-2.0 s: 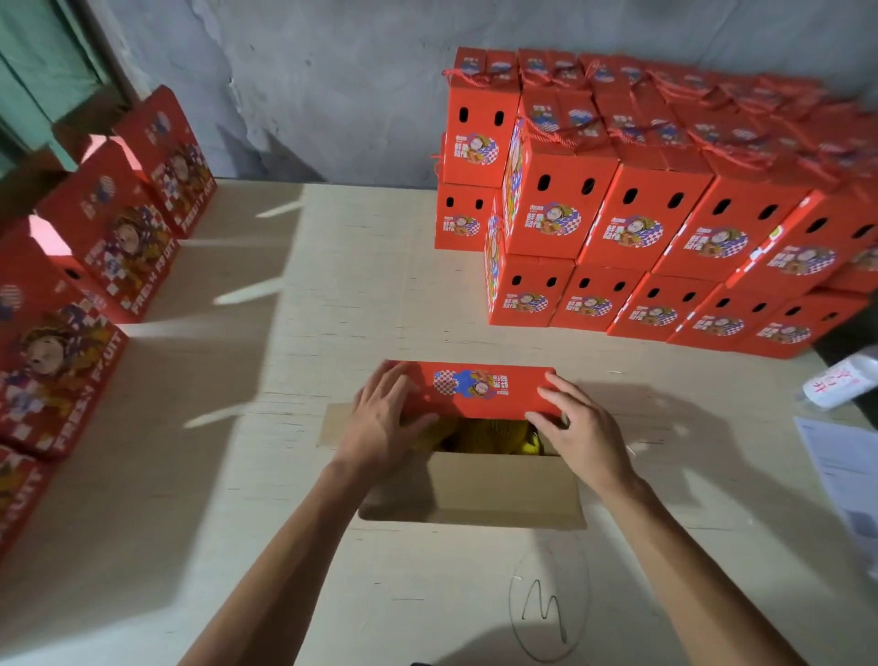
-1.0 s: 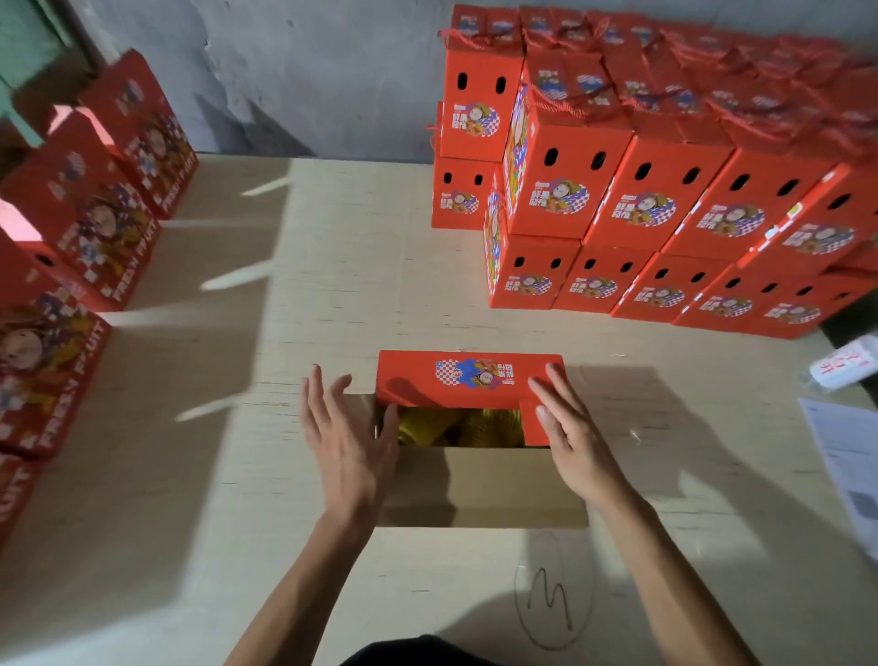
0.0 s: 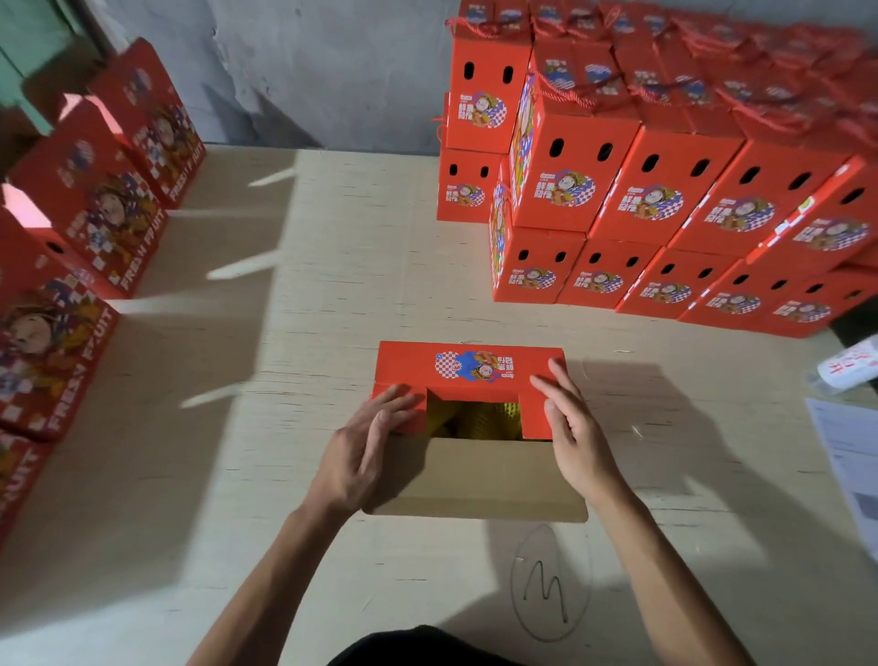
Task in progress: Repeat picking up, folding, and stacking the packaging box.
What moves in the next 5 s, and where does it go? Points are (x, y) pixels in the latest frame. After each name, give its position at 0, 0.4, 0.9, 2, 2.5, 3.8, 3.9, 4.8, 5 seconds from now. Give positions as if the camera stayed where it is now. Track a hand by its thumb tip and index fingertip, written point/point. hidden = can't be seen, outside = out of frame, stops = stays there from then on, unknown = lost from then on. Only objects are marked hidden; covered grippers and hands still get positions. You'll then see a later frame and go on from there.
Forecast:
red fruit gift box: (472, 427) (473, 426) (471, 407) (467, 407) (464, 403) (441, 415) (438, 414) (459, 324) (460, 277)
left hand: (391, 412)/(424, 412) (393, 484)/(401, 419) (450, 394)/(440, 370) (460, 380)/(451, 355) (480, 451)/(474, 378) (338, 380)/(356, 377) (329, 333)/(363, 337) (473, 387)/(467, 314) (472, 320)/(460, 274)
right hand: (551, 403)/(531, 379) (589, 467)/(551, 419) (538, 391)/(550, 369) (515, 375)/(517, 341) (494, 367)/(520, 346) (473, 398)/(477, 397) (438, 379)/(435, 381) (445, 199)/(441, 215) (452, 150)/(444, 164)

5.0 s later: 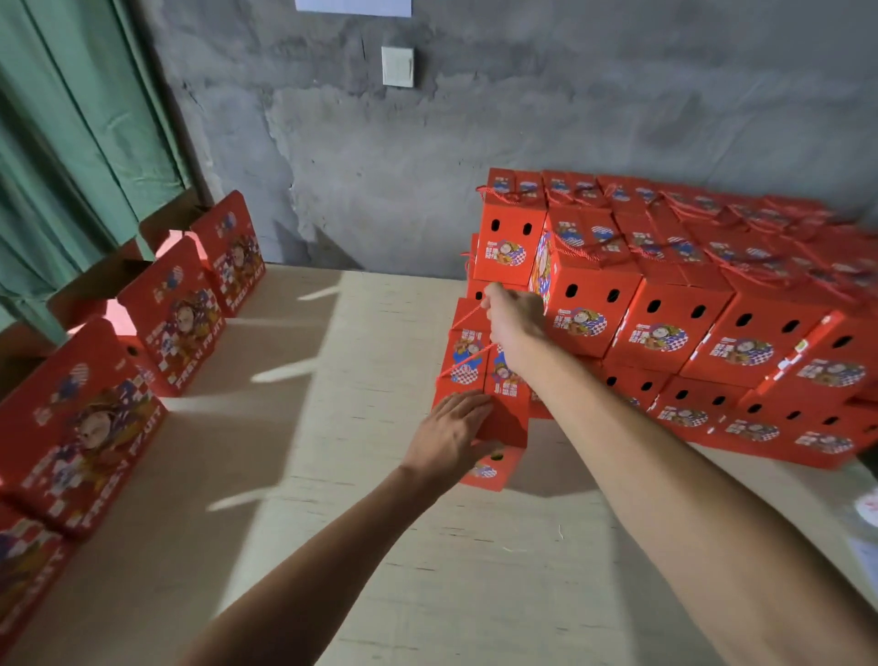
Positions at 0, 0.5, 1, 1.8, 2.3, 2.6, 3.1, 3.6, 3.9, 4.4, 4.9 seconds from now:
red fruit gift box: (483, 391) (498, 350) (489, 364) (491, 347) stops
red fruit gift box: (25, 566) (25, 566) (25, 566) (25, 566) (25, 566) outside (56, 613) (345, 512) (455, 511) (468, 517) (463, 524)
left hand: (502, 442)/(490, 397) (525, 358)/(521, 335) (514, 356)/(516, 348) (350, 377)/(355, 375) outside outside (57, 630)/(34, 635) (368, 568)/(364, 556) (486, 571)/(491, 564) (490, 553)/(480, 530) (371, 499)/(346, 454)
right hand: (488, 298)/(482, 310) (509, 252)/(501, 264) (509, 282)/(506, 286) (365, 351)/(366, 344) outside outside (48, 551)/(91, 492) (406, 483)/(406, 472) (554, 499)/(543, 492) (555, 518)/(538, 475) (550, 505)/(562, 469)

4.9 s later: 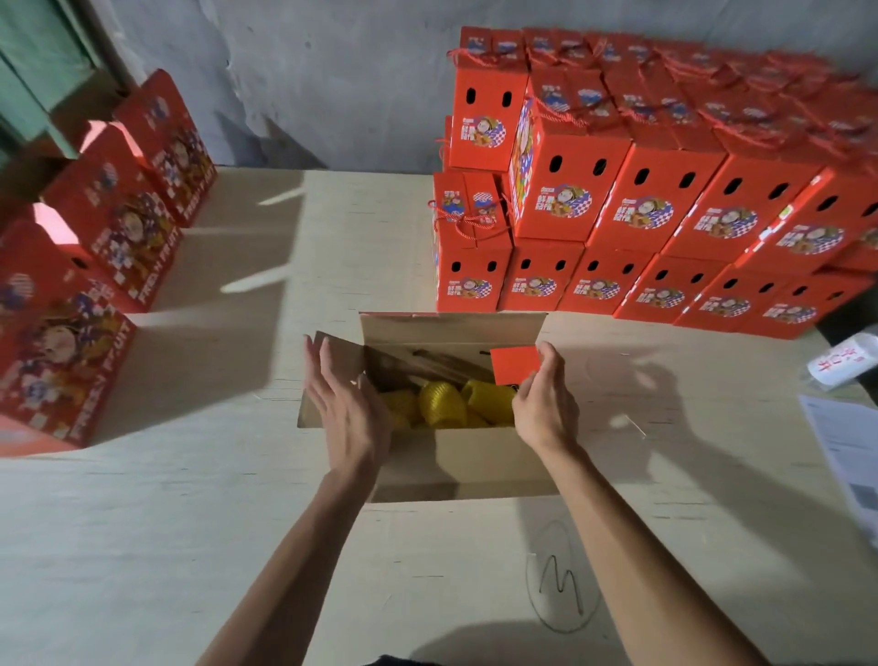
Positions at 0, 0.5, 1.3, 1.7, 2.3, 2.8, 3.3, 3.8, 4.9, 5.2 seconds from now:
red fruit gift box: (450, 408) (454, 411) (457, 406) (460, 416) (468, 418) (474, 406) (479, 403) (439, 418) (434, 413) (431, 411)
left hand: (357, 383)/(326, 342) (371, 388)/(386, 368) (375, 368)/(334, 316) (425, 399)/(387, 358) (436, 389)/(394, 351) (431, 421)/(418, 409) (420, 419)/(413, 415) (323, 331)/(304, 323) (464, 417)/(461, 375) (469, 447)/(459, 401)
right hand: (533, 379)/(544, 346) (533, 382)/(548, 340) (535, 380)/(564, 327) (510, 390)/(521, 344) (488, 385)/(514, 346) (435, 365)/(443, 381) (446, 350)/(449, 381) (408, 378)/(417, 399) (476, 396)/(473, 401) (572, 380)/(599, 377)

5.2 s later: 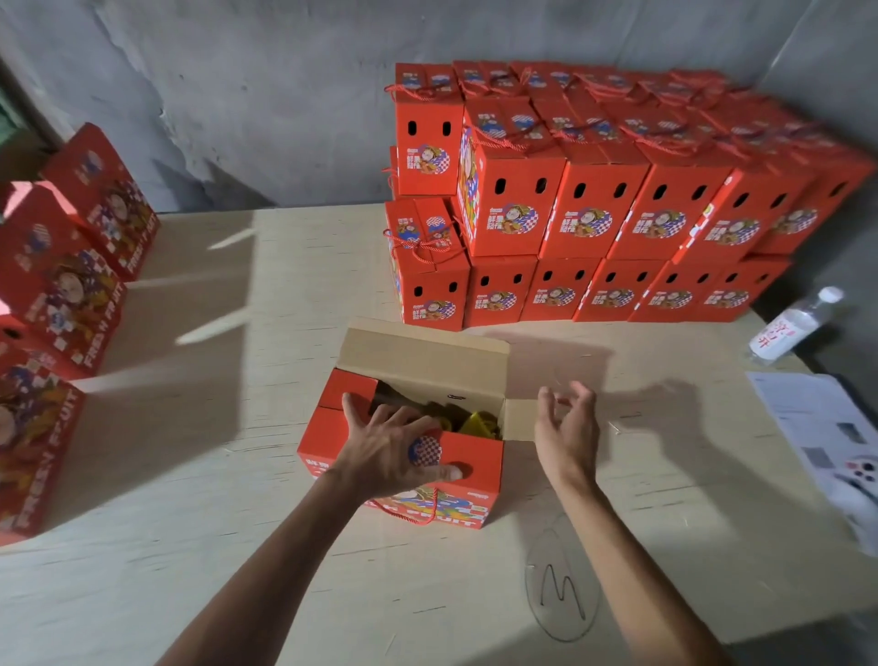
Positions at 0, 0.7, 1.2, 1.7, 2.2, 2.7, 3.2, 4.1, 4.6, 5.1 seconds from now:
red fruit gift box: (412, 437) (412, 440) (409, 450) (406, 451) (409, 453) (410, 452) (404, 450) (390, 448) stops
left hand: (455, 470)/(439, 425) (441, 423)/(419, 432) (442, 428)/(429, 421) (405, 437)/(403, 438) (355, 409)/(353, 398) (356, 418)/(351, 409) (412, 455)/(408, 409) (339, 437)/(310, 396) (316, 416)/(326, 416) (312, 447)/(307, 478)
right hand: (545, 390)/(569, 383) (481, 415)/(527, 367) (465, 427)/(471, 400) (466, 430)/(473, 401) (472, 436)/(479, 413) (472, 437)/(485, 445) (466, 431)/(478, 434) (428, 405)/(449, 450) (423, 382)/(421, 412) (323, 456)/(338, 423)

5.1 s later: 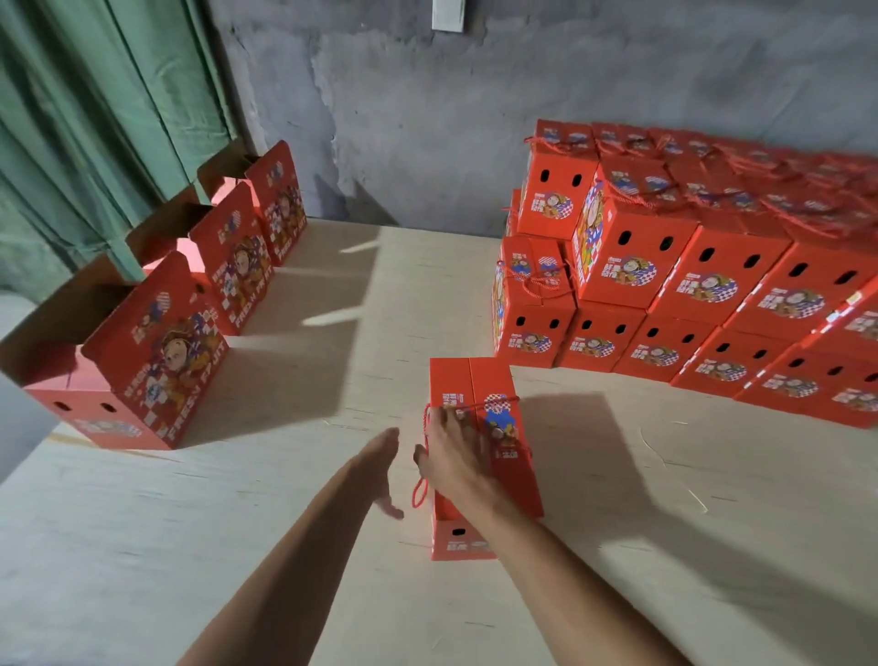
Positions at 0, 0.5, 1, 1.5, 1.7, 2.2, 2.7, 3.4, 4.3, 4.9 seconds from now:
red fruit gift box: (480, 453) (480, 453) (481, 450) (513, 303) (540, 251) (558, 241) (554, 241) (568, 231) stops
red fruit gift box: (121, 357) (121, 357) (121, 357) (121, 357) (121, 357) (121, 357) (121, 357) (121, 357) (104, 347) (330, 402)
left hand: (408, 434)/(394, 461) (389, 386)/(408, 386) (458, 383)/(442, 374) (538, 340)/(486, 264) (545, 280)/(507, 211) (565, 229)/(546, 182) (552, 230)/(551, 191) (346, 262)/(334, 224) (171, 330)/(170, 329) (311, 422)/(313, 426)
right hand: (418, 443)/(435, 417) (423, 425)/(435, 436) (506, 325)/(505, 355) (549, 152)/(546, 182) (572, 117)/(553, 145) (566, 174)/(561, 181) (545, 200)/(551, 203) (347, 263)/(343, 240) (215, 305)/(220, 283) (389, 416)/(407, 413)

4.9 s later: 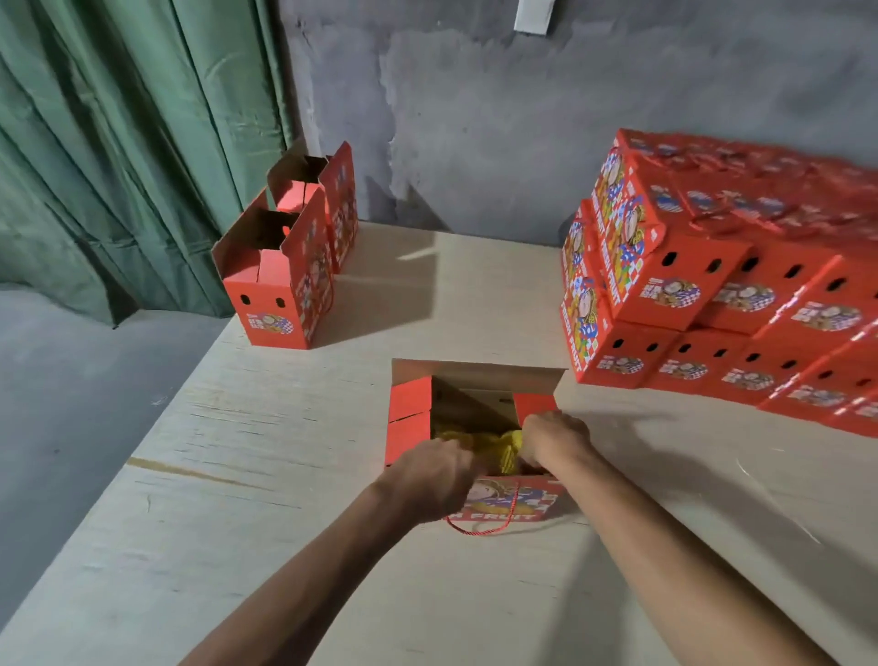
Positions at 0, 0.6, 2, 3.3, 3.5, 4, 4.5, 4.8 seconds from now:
red fruit gift box: (476, 442) (488, 454) (492, 464) (499, 456) (497, 460) stops
left hand: (466, 467)/(462, 469) (445, 438)/(414, 420) (469, 448)/(437, 413) (447, 423)/(430, 391) (453, 428)/(430, 393) (437, 394)/(417, 378) (467, 427)/(433, 401) (460, 443)/(445, 402)
right hand: (522, 453)/(539, 449) (584, 429)/(563, 402) (580, 400)/(613, 422) (463, 494)/(471, 432) (545, 430)/(564, 397) (571, 435)/(572, 413) (532, 440)/(555, 417) (528, 457)/(554, 421)

